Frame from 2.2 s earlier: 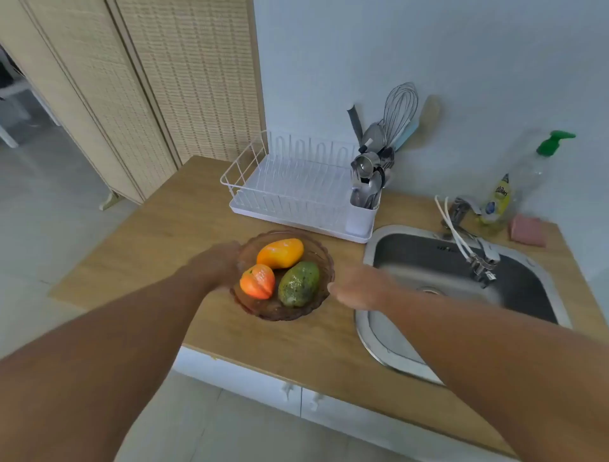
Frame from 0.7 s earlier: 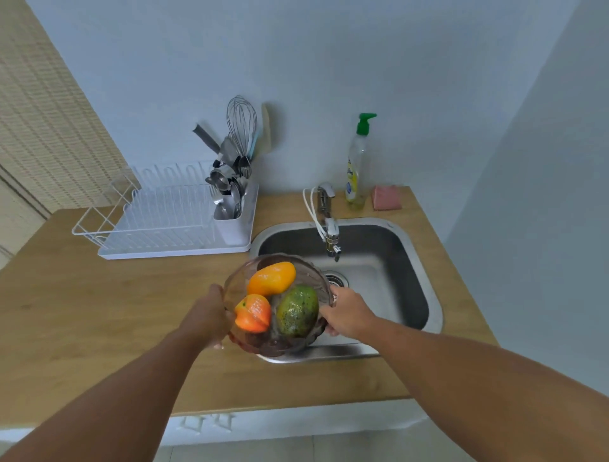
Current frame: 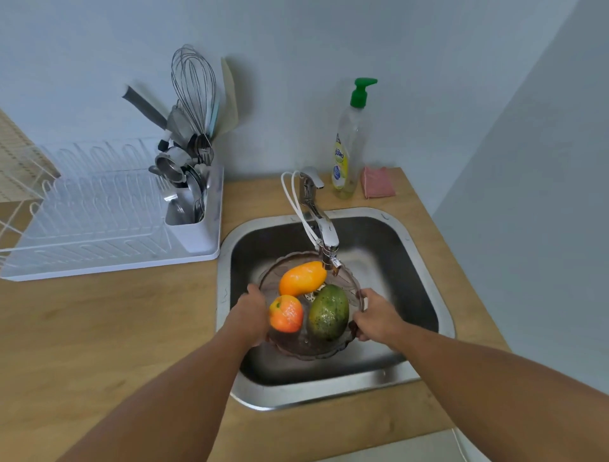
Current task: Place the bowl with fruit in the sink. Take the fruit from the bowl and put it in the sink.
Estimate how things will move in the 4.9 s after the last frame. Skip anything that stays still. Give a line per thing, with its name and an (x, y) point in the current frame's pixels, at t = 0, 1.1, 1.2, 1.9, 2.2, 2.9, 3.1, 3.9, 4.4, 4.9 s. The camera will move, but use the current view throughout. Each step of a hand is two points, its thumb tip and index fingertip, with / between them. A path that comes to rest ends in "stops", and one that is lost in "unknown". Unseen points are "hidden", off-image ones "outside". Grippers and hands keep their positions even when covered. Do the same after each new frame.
brown glass bowl: (310, 305) (303, 314) stops
yellow-orange mango: (303, 278) (302, 287) (302, 287) (301, 286) (333, 259) (361, 267) (363, 267) (362, 272) stops
red-orange peach: (285, 313) (293, 314) (293, 314) (293, 314) (293, 314) (293, 314) (293, 314) (285, 310) (351, 283) (375, 293)
left hand: (259, 331)/(250, 288) (285, 291)/(274, 283) (290, 294)/(277, 283) (296, 299)/(280, 284) (330, 275)/(313, 268) (363, 276)/(348, 269) (366, 276)/(348, 270) (288, 310)/(283, 307) (353, 295)/(344, 273) (375, 303)/(370, 283)
right hand: (360, 314)/(353, 298) (337, 281)/(338, 274) (332, 278)/(330, 272) (312, 284)/(315, 286) (342, 262)/(342, 243) (375, 274)/(373, 252) (375, 274)/(376, 250) (291, 304)/(286, 307) (357, 286)/(358, 281) (374, 305)/(378, 295)

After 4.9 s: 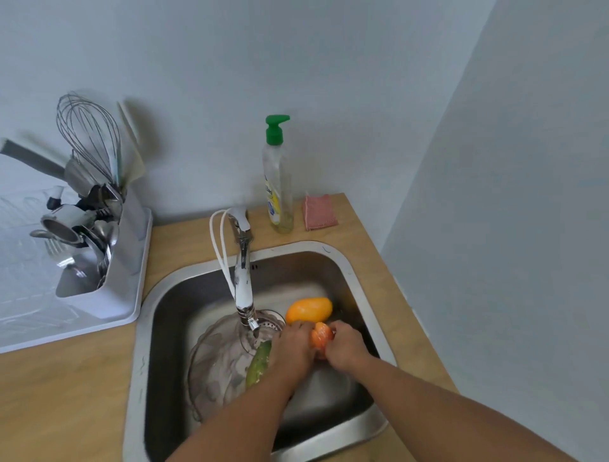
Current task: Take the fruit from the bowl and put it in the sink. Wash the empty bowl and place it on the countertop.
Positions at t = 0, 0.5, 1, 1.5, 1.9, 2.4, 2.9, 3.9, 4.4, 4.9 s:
brown glass bowl: (238, 370) (238, 370) (238, 370) (238, 370) (238, 370) (238, 370) (238, 370) (245, 368) (248, 361) (225, 352)
green avocado: (259, 365) (259, 365) (267, 363) (301, 362) (339, 381) stops
left hand: (320, 348)/(316, 324) (308, 349)/(299, 325) (289, 384)/(260, 360) (308, 396)/(288, 344) (352, 403)/(337, 358) (357, 387)/(345, 370) (252, 374)/(243, 360) (212, 397)/(189, 388) (221, 392)/(202, 384) (206, 392)/(189, 377)
right hand: (318, 352)/(323, 338) (320, 337)/(322, 326) (280, 363)/(278, 358) (316, 342)/(312, 330) (341, 356)/(345, 358) (341, 372)/(338, 369) (305, 364)/(302, 348) (240, 234)/(236, 237) (259, 332)/(256, 316) (235, 367)/(244, 336)

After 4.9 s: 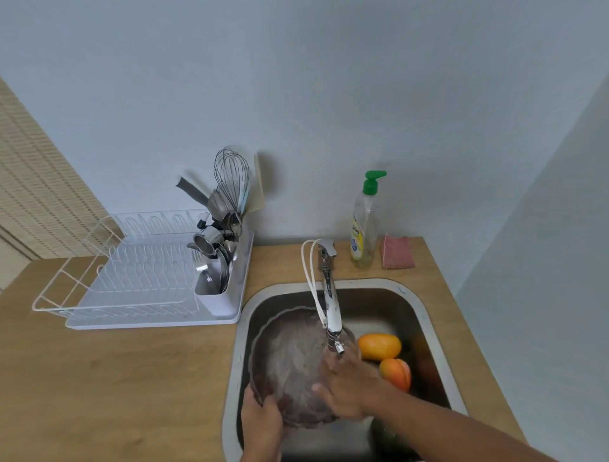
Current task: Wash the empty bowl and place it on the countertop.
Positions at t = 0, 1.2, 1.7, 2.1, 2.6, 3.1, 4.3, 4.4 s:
brown glass bowl: (301, 367) (330, 405) (323, 390) (333, 396) (315, 381) (304, 382) (281, 380) (249, 370)
left hand: (281, 398)/(268, 381) (275, 377)/(281, 393) (279, 383)/(289, 407) (272, 385)/(293, 399) (263, 391)/(285, 404) (263, 382)/(280, 380) (197, 381)/(194, 367) (151, 380)/(147, 361)
right hand: (315, 382)/(321, 356) (369, 383)/(359, 398) (366, 347)/(363, 342) (288, 373)/(283, 363) (323, 445)/(316, 398) (318, 410)/(317, 356) (322, 419)/(318, 383) (286, 391)/(284, 372)

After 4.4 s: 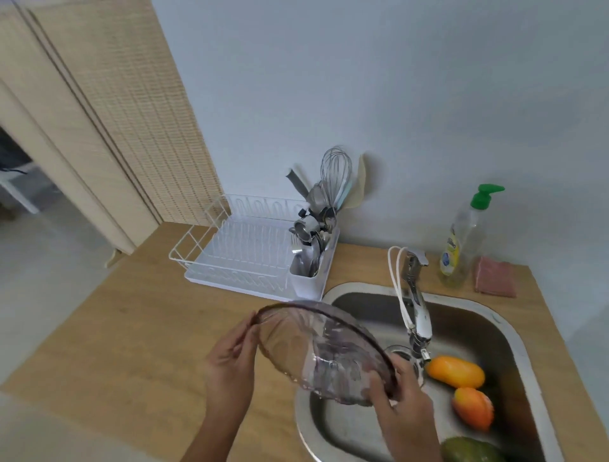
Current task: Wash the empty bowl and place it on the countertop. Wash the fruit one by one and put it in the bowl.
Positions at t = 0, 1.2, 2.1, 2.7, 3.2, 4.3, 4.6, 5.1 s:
brown glass bowl: (325, 352) (204, 345) stops
yellow-orange mango: (455, 371) (455, 371) (432, 369) (410, 368) (411, 366) (389, 358) (409, 382) (409, 396)
left hand: (256, 332)/(255, 316) (292, 384)/(301, 362) (452, 389)/(430, 373) (399, 371)/(407, 369) (401, 368)/(414, 376) (410, 361)/(406, 371) (405, 353)/(414, 350) (411, 371)/(417, 366)
right hand: (368, 377)/(371, 359) (362, 415)/(357, 411) (459, 389)/(452, 372) (398, 360)/(398, 345) (399, 365)/(399, 351) (397, 366)/(398, 354) (414, 347)/(405, 348) (413, 361)/(403, 361)

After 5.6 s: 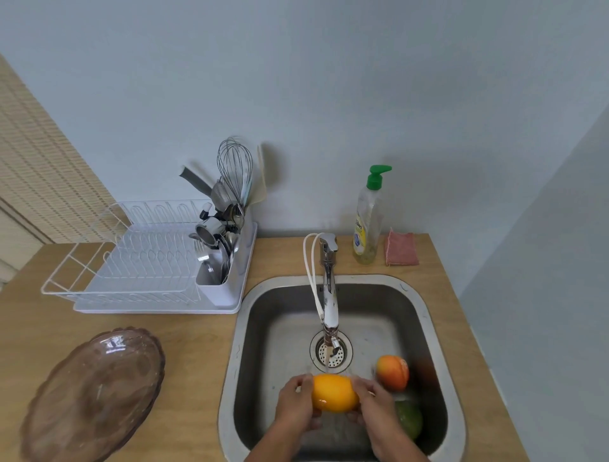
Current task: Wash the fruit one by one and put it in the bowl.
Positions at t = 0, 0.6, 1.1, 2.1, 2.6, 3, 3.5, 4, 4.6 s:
yellow-orange mango: (334, 392) (231, 379) (95, 363) (92, 371) stops
red-orange peach: (392, 372) (392, 372) (392, 372) (392, 372) (382, 366) (357, 362) (322, 356) (323, 360) (329, 346)
left hand: (306, 373)/(309, 378) (206, 388)/(196, 375) (66, 386)/(54, 384) (286, 408)/(294, 391) (350, 389)/(351, 396) (336, 341)/(351, 346) (314, 338)/(333, 352) (320, 334)/(333, 344) (314, 336)/(325, 339)
right hand: (352, 380)/(350, 386) (258, 366)/(260, 370) (103, 350)/(111, 336) (345, 387)/(338, 376) (376, 372)/(384, 353) (326, 347)/(331, 328) (322, 353)/(321, 347) (326, 329)/(322, 335) (327, 319)/(321, 322)

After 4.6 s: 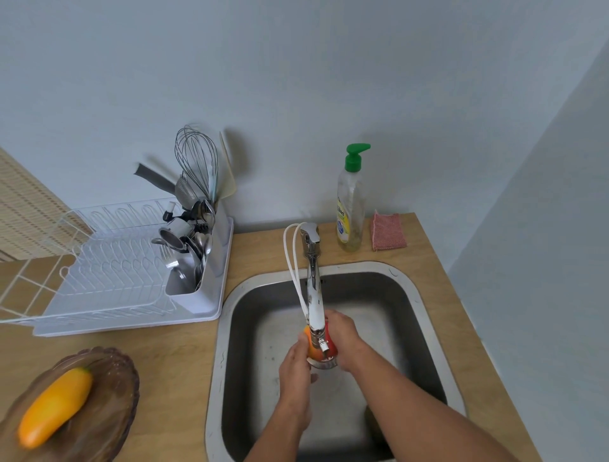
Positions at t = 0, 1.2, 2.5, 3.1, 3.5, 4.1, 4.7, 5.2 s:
red-orange peach: (320, 344) (322, 357) (78, 417) (36, 459) (41, 446) stops
green avocado: (375, 423) (375, 423) (375, 423) (375, 423) (375, 423) (387, 419) (353, 383) (324, 352)
left hand: (302, 336)/(315, 337) (305, 350)/(315, 340) (61, 429)/(45, 427) (16, 461)/outside (226, 408)/(213, 396) (370, 398)/(372, 412) (307, 356)/(314, 363) (309, 348)/(322, 349)
right hand: (315, 316)/(309, 320) (338, 335)/(332, 343) (96, 410)/(93, 399) (49, 444)/(55, 422) (282, 389)/(275, 392) (391, 394)/(393, 397) (296, 349)/(293, 344) (310, 351)/(326, 340)

